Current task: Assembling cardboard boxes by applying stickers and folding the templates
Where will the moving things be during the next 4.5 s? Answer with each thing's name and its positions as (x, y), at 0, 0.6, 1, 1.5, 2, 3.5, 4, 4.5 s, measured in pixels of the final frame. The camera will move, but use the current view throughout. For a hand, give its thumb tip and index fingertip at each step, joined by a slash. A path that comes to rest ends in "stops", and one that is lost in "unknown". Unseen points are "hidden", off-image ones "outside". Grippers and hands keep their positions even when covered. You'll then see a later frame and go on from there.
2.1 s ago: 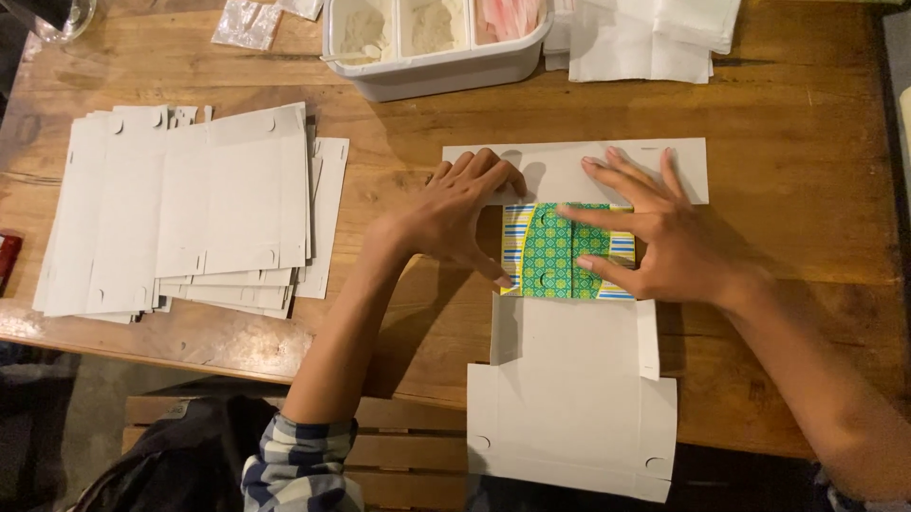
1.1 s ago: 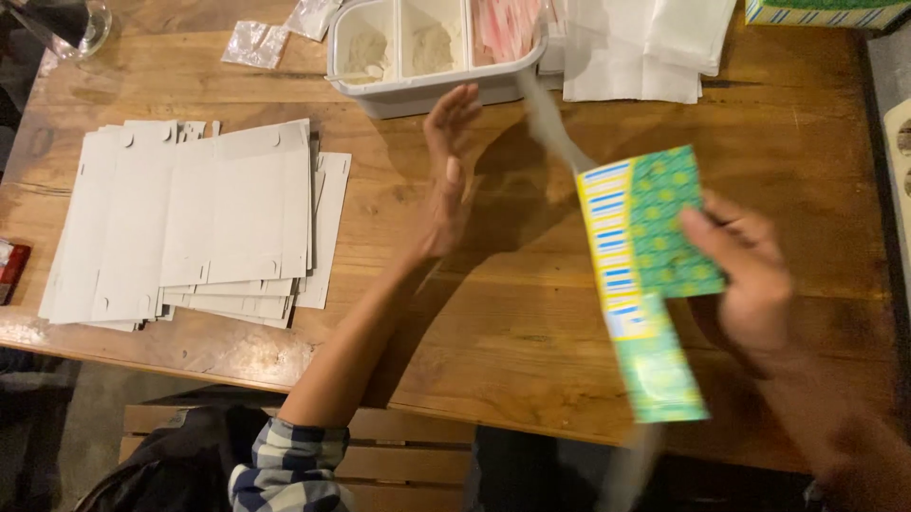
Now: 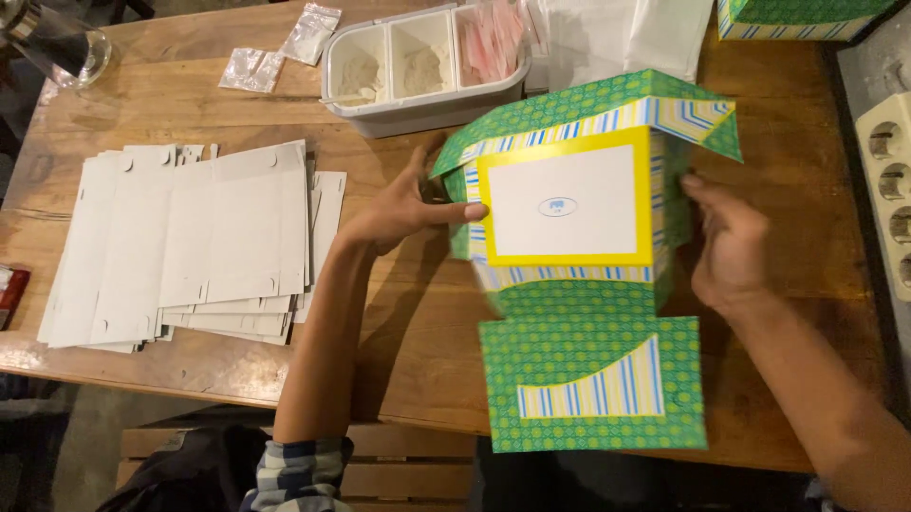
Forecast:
green patterned cardboard box template: (576, 273) (530, 302) (531, 303) (540, 309) stops
left hand: (474, 211)/(457, 135) (465, 211)/(435, 140) (553, 275)/(565, 228) (557, 279)/(562, 204) (558, 288)/(556, 219) (555, 285)/(555, 217) stops
right hand: (690, 184)/(681, 173) (638, 223)/(677, 248) (639, 195)/(656, 222) (584, 251)/(564, 224) (577, 291)/(578, 171) (571, 231)/(594, 147) (571, 282)/(589, 154) (574, 290)/(588, 156)

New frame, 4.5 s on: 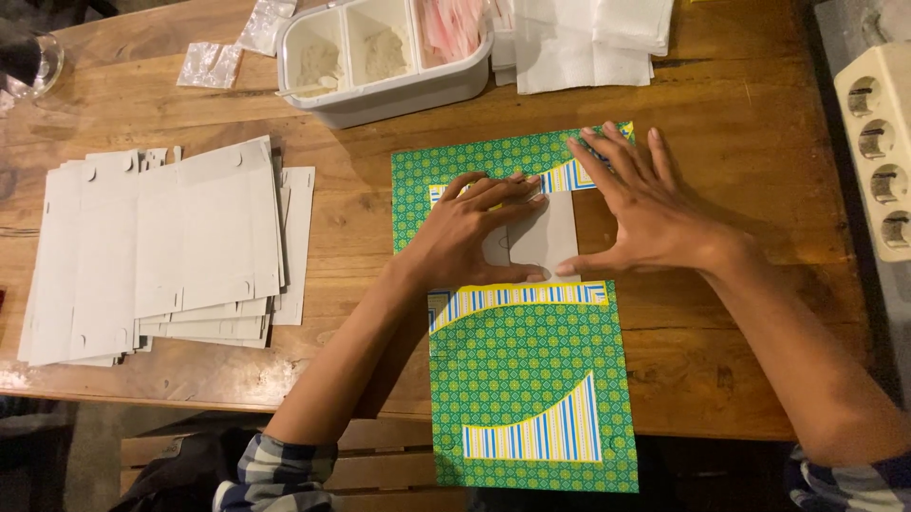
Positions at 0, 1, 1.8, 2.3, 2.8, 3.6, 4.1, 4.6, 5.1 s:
left hand: (539, 279)/(543, 201) (543, 280)/(538, 209) (542, 282)/(538, 206) (436, 201)/(424, 177) (415, 266)/(388, 211) (456, 234)/(468, 216) (454, 214)/(442, 189) (452, 268)/(453, 193) (456, 284)/(457, 194)
right hand: (563, 280)/(570, 140) (557, 192)/(574, 134) (553, 263)/(573, 141) (560, 284)/(559, 152) (564, 280)/(553, 158) (555, 279)/(497, 218) (555, 277)/(495, 240) stops

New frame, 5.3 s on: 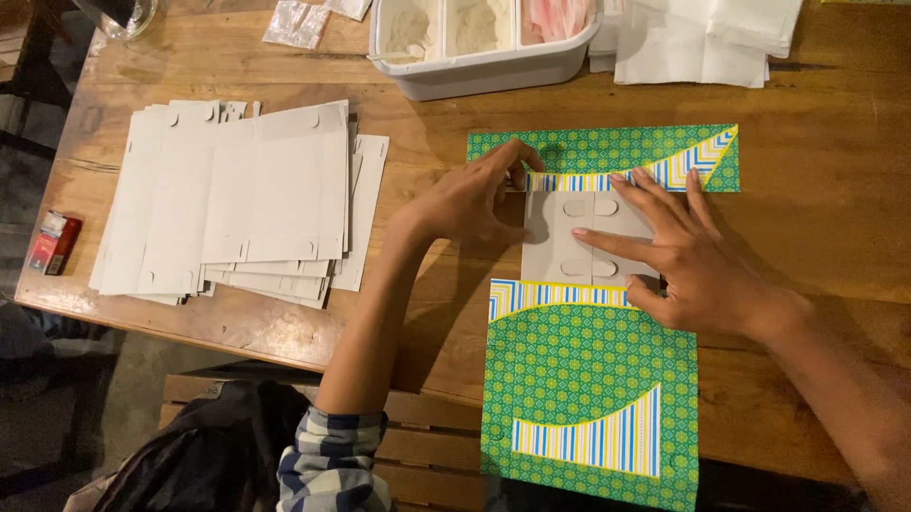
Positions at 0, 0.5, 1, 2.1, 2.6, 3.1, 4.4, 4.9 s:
left hand: (526, 240)/(534, 176) (522, 205)/(534, 176) (521, 210)/(537, 180) (518, 280)/(546, 178) (524, 261)/(548, 173) (525, 219)/(544, 172) (527, 259)/(549, 179) (523, 283)/(557, 184)
right hand: (629, 283)/(579, 237) (631, 283)/(579, 238) (631, 282)/(580, 238) (633, 284)/(580, 236) (631, 283)/(580, 237) (633, 284)/(580, 237) (632, 285)/(579, 235) (633, 277)/(597, 202)

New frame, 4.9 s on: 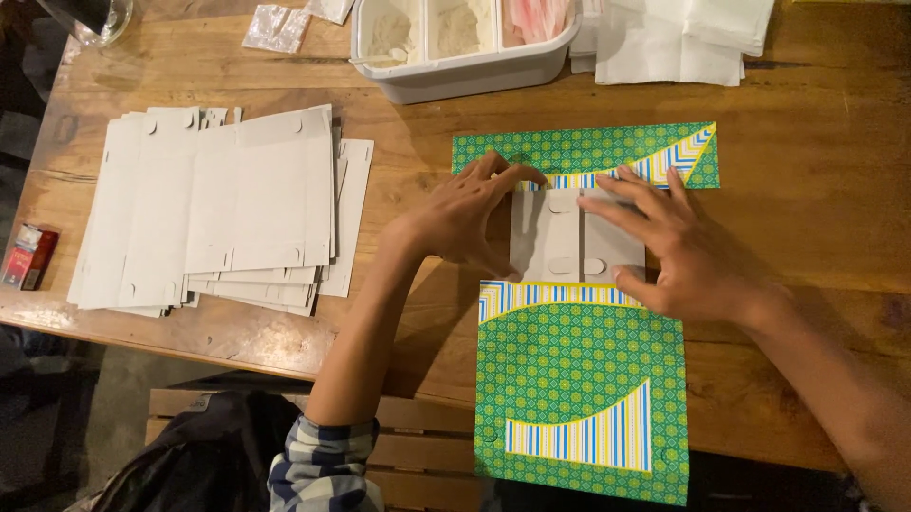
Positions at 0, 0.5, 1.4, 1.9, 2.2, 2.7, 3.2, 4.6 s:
green patterned cardboard box template: (579, 302) (580, 304) (596, 187) (594, 211) (588, 222) (603, 228) (615, 214) (664, 213)
left hand: (511, 283)/(541, 184) (475, 208)/(498, 199) (508, 173)/(506, 138) (505, 188)/(516, 160) (505, 194)/(517, 173) (506, 203)/(509, 183) (517, 208)/(513, 193) (585, 197)/(593, 187)
right hand: (618, 274)/(581, 201) (697, 216)/(673, 189) (707, 185)/(698, 173) (715, 161)/(698, 158) (705, 207)/(683, 128) (714, 184)/(696, 168) (724, 163)/(746, 157) (761, 141)/(763, 131)

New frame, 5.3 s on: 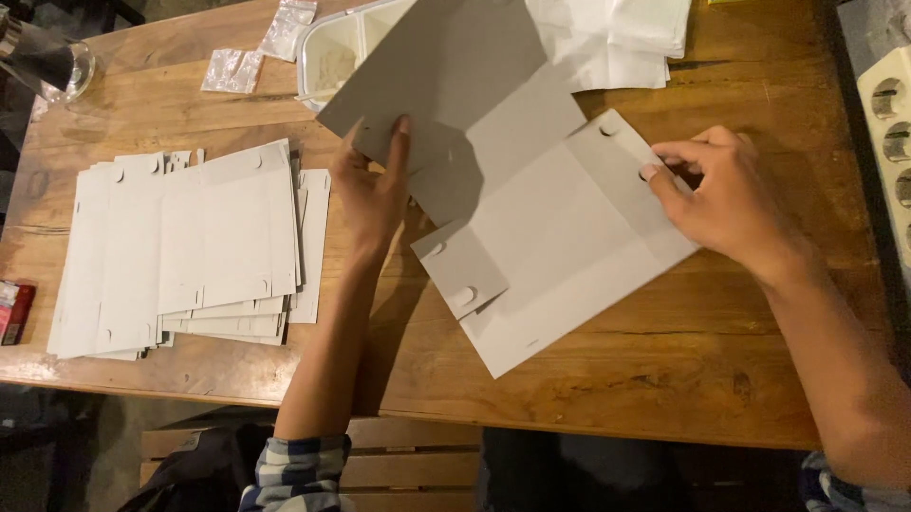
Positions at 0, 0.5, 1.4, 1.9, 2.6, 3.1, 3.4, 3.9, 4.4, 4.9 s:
green patterned cardboard box template: (512, 178) (484, 190) (521, 203) (534, 275) (508, 253) (509, 247) (503, 247) (479, 250) stops
left hand: (406, 123)/(408, 130) (416, 130)/(413, 143) (293, 103)/(372, 104) (415, 162)/(403, 117) (555, 301)/(556, 185) (555, 293)/(550, 179) (554, 301)/(551, 184) (535, 240)/(531, 153) (557, 299)/(555, 185) (557, 310)/(555, 184)
right hand: (649, 175)/(654, 152) (597, 204)/(589, 189) (646, 176)/(646, 156) (639, 207)/(624, 184) (670, 158)/(660, 160) (652, 168)/(653, 159) (630, 176)/(621, 155) (572, 241)/(570, 215) (599, 197)/(598, 187) (594, 197)/(595, 188)

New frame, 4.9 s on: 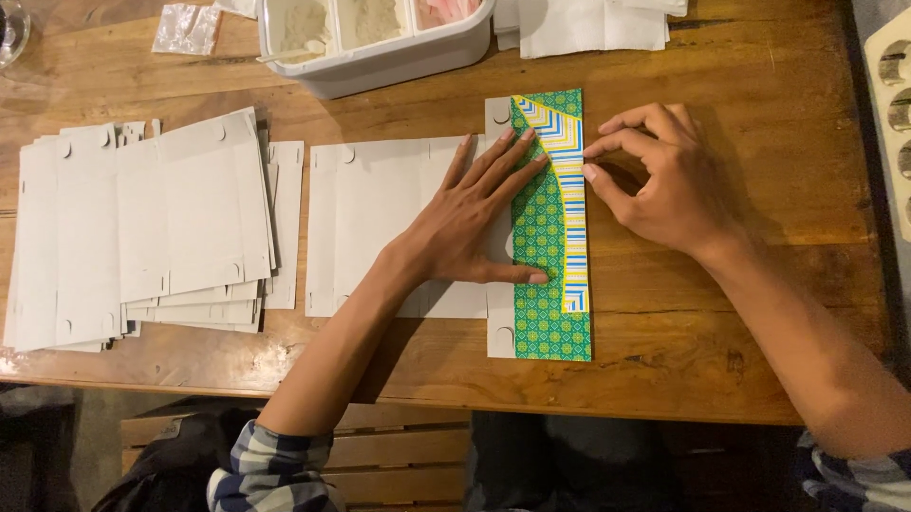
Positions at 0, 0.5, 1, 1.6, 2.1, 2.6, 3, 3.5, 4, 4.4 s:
left hand: (550, 291)/(548, 156) (549, 288)/(549, 154) (544, 284)/(547, 155) (542, 285)/(544, 155) (543, 287)/(545, 152) (542, 288)/(545, 155) (544, 288)/(547, 156) (548, 290)/(544, 181) (548, 287)/(551, 176) (547, 287)/(543, 178)
right hand: (589, 169)/(591, 159) (587, 158)/(596, 151) (573, 198)/(583, 127) (574, 268)/(572, 119) (562, 314)/(547, 145) (563, 261)/(569, 120) (575, 167)/(592, 112) (577, 148)/(599, 109) (576, 192)/(602, 101) (573, 248)/(590, 111)

